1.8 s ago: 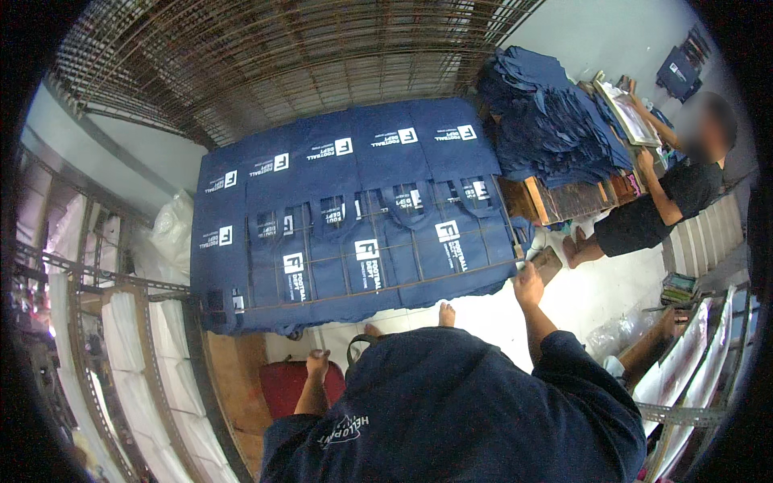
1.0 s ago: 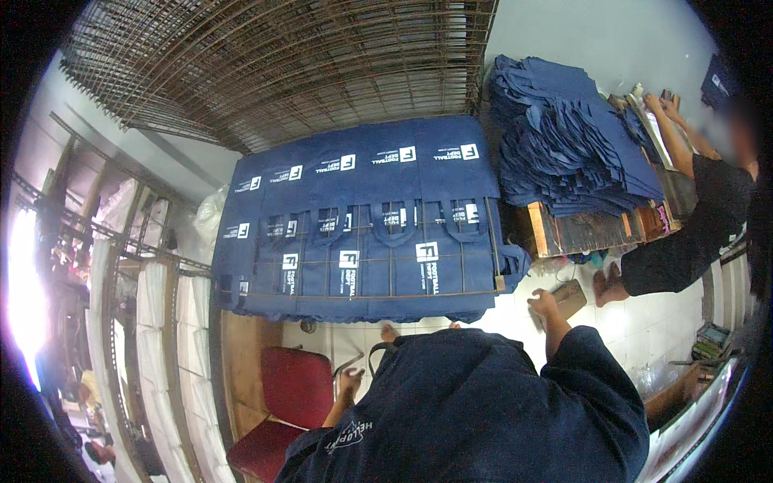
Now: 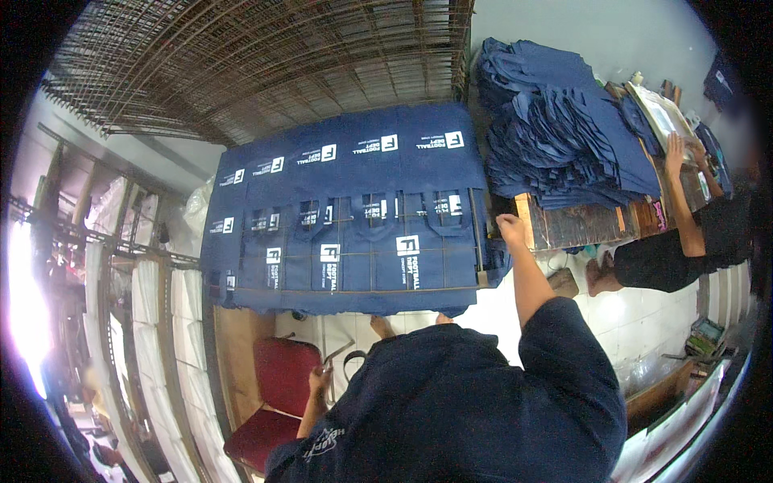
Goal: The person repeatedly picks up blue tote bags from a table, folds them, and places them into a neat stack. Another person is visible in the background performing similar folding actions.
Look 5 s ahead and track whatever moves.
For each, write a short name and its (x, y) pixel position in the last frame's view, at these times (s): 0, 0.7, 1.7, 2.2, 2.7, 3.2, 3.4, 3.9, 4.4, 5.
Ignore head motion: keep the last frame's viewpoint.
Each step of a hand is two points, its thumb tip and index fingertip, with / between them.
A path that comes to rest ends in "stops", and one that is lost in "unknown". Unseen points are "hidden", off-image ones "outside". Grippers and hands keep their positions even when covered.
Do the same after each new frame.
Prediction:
navy tote bag with white logo: hidden hidden (608, 136) (606, 134) (643, 152) (448, 139) (296, 194) (226, 198) (261, 227) (260, 228)
left hand: (333, 365)/(324, 363) (334, 414)/(325, 414) (340, 392)/(332, 392) (331, 361)/(320, 359) (337, 362)/(329, 360) (282, 312)/(277, 307) (268, 293)/(279, 284) (229, 253)/(229, 242) (247, 263)/(241, 257) (245, 263)/(238, 259)
right hand: (501, 219)/(501, 218) (482, 209)/(482, 211) (516, 220)/(515, 221) (626, 176)/(621, 176) (673, 156)/(672, 150) (402, 133)/(410, 86) (255, 177)/(257, 142) (247, 206)/(251, 168) (299, 249)/(311, 225) (299, 251)/(310, 227)

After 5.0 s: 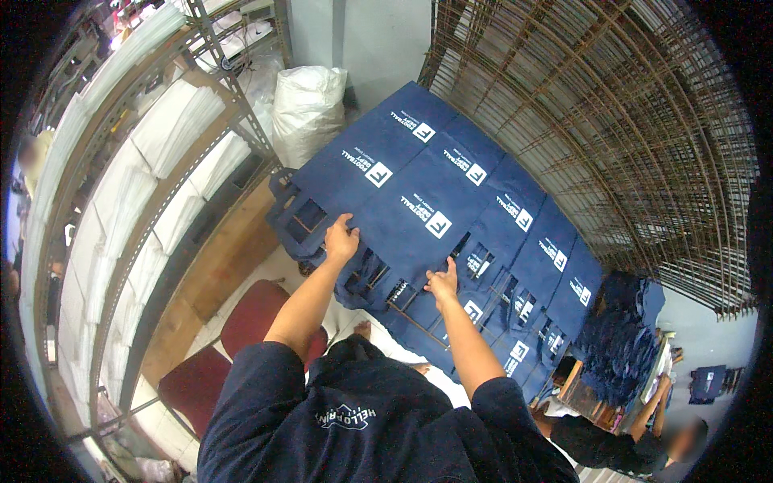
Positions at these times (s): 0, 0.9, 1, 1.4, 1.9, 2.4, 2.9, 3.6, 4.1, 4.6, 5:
navy tote bag with white logo: hidden hidden hidden hidden (655, 370) (654, 367) (644, 354) (666, 403) (582, 326) (506, 262) (481, 267)
left hand: (357, 229)/(350, 216) (352, 233)/(345, 222) (351, 233)/(344, 222) (337, 228)/(327, 213) (277, 300)/(259, 294) (301, 332)/(281, 324) (292, 378)/(273, 373) (507, 365)/(506, 352) (491, 358)/(486, 342) (453, 285)/(451, 271) (427, 286)/(423, 266)
right hand: (427, 273)/(450, 258) (425, 275)/(445, 261) (425, 274)/(445, 261) (438, 289)/(452, 275) (599, 393)/(600, 393) (639, 384)/(640, 386) (635, 371)/(634, 374) (687, 395)/(696, 376) (594, 325)/(597, 283) (515, 310)/(533, 289) (485, 314)/(503, 299)

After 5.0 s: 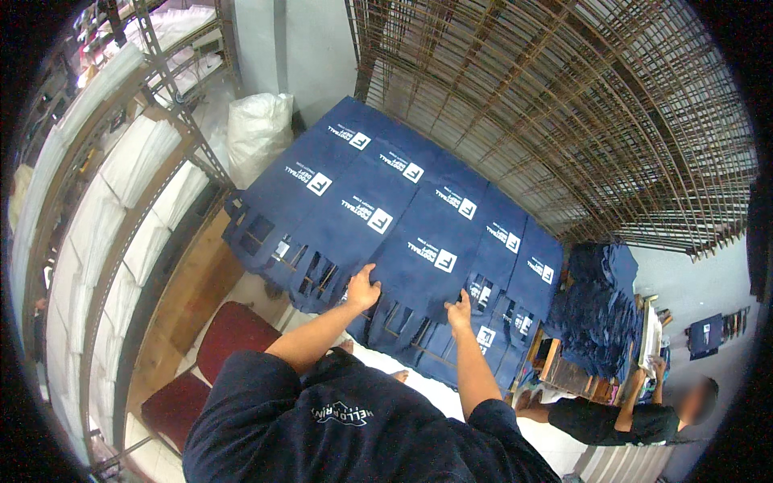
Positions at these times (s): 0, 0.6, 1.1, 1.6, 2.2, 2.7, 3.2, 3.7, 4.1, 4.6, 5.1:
navy tote bag with white logo: hidden hidden hidden hidden hidden hidden (631, 318) (640, 330) (653, 356) (553, 304) (482, 289)
left hand: (378, 284)/(371, 266) (365, 279)/(363, 261) (366, 277)/(363, 261) (343, 291)/(330, 266) (287, 358)/(269, 347) (320, 344)/(313, 336) (319, 380)/(305, 374) (390, 376)/(383, 368) (546, 383)/(551, 394) (495, 350)/(508, 350) (442, 310)/(439, 293)
right hand: (444, 305)/(460, 288) (436, 305)/(453, 290) (438, 305)/(454, 291) (466, 321)/(479, 312) (550, 376)/(555, 375) (628, 380)/(620, 373) (636, 333)/(623, 336) (657, 341)/(662, 346) (667, 363)/(678, 340) (596, 326)/(596, 290) (498, 333)/(505, 315)

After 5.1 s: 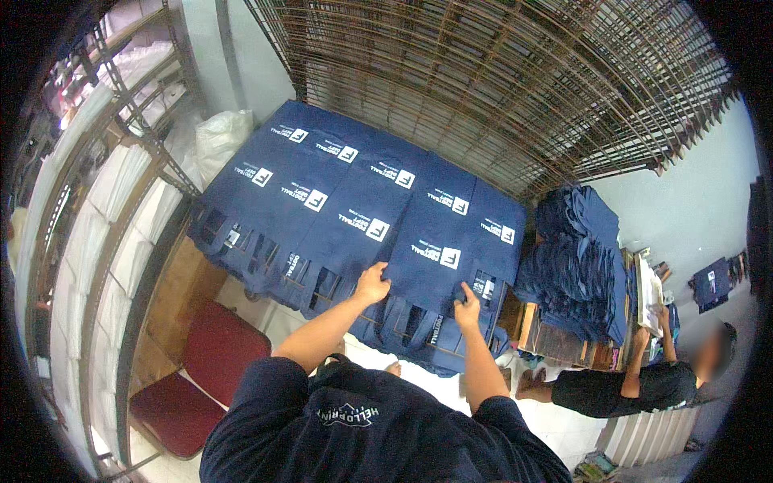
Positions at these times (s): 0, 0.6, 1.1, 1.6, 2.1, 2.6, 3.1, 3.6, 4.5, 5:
navy tote bag with white logo: hidden hidden hidden hidden hidden hidden (623, 305) (665, 329) (524, 266) (487, 283)
left hand: (389, 280)/(385, 264) (376, 283)/(374, 264) (372, 282)/(372, 265) (369, 281)/(369, 265) (367, 282)/(365, 266) (347, 299)/(342, 281) (379, 312)/(373, 297) (510, 344)/(509, 341) (460, 306)/(459, 304) (430, 311)/(426, 295)
right hand: (459, 302)/(464, 283) (448, 302)/(456, 288) (445, 301)/(454, 289) (443, 299)/(451, 286) (441, 300)/(451, 288) (578, 319)/(580, 316) (612, 315)/(609, 316) (677, 329)/(685, 311) (532, 318)/(543, 293) (491, 325)/(499, 311)

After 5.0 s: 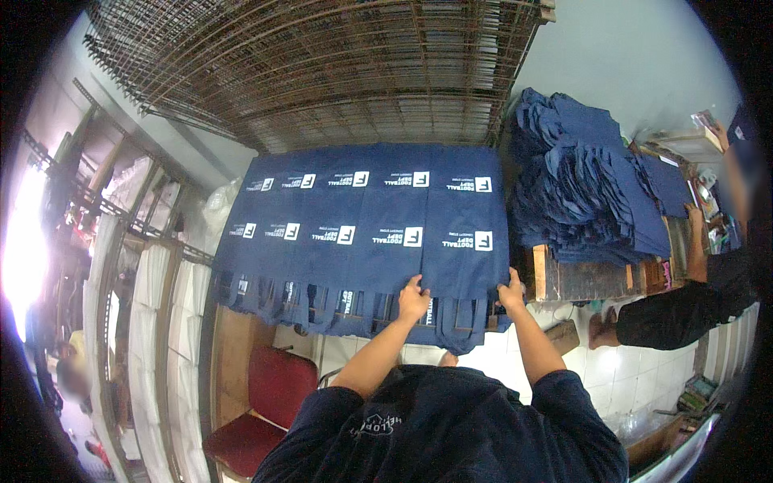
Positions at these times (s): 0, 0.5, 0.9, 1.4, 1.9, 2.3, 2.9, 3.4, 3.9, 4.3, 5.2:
left hand: (427, 292)/(420, 277) (428, 293)/(419, 276) (425, 294)/(417, 278) (424, 293)/(416, 278) (422, 294)/(414, 278) (391, 320)/(381, 304) outside outside (448, 472)/(496, 454) (385, 356)/(381, 353) (356, 361)/(349, 355)
right hand: (500, 286)/(507, 267) (501, 288)/(508, 272) (502, 288)/(506, 274) (502, 288)/(506, 275) (501, 285)/(508, 274) (526, 304)/(533, 297) (549, 302)/(557, 295) (584, 306)/(590, 303) (550, 337)/(560, 332) (551, 304)/(563, 288) (552, 288)/(562, 280)

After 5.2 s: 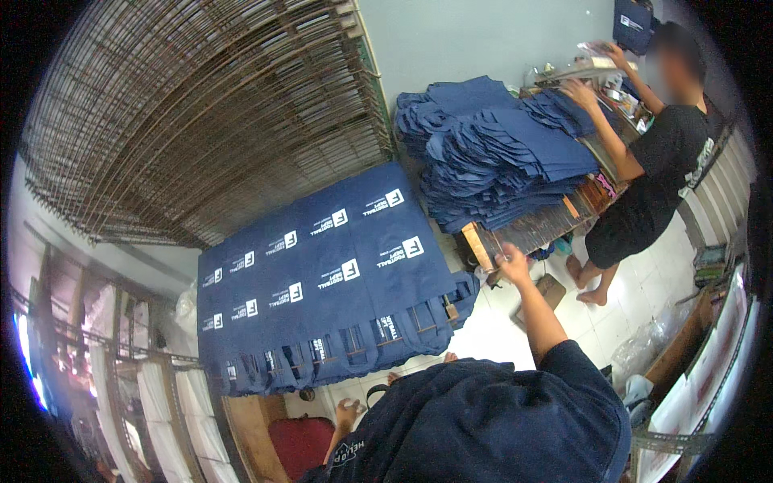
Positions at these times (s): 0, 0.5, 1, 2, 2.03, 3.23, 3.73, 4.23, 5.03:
navy tote bag with white logo: (558, 111) (558, 111) (521, 116) (263, 250) (254, 256) (255, 358) (257, 359) (258, 358) (245, 361)
left hand: (358, 399)/(351, 397) (355, 405)/(349, 401) (343, 403)/(337, 400) (203, 291)/(207, 275) (193, 299)/(196, 284) (230, 387)/(221, 389) (231, 387)/(228, 389) (232, 389)/(225, 390) (324, 435)/(320, 434)
right hand: (499, 256)/(505, 244) (580, 153)/(575, 156) (516, 123)/(516, 120) (354, 292)/(332, 303) (348, 288)/(327, 300) (269, 368)/(274, 349) (270, 366)/(274, 348) (268, 365)/(272, 348) (369, 304)/(378, 283)

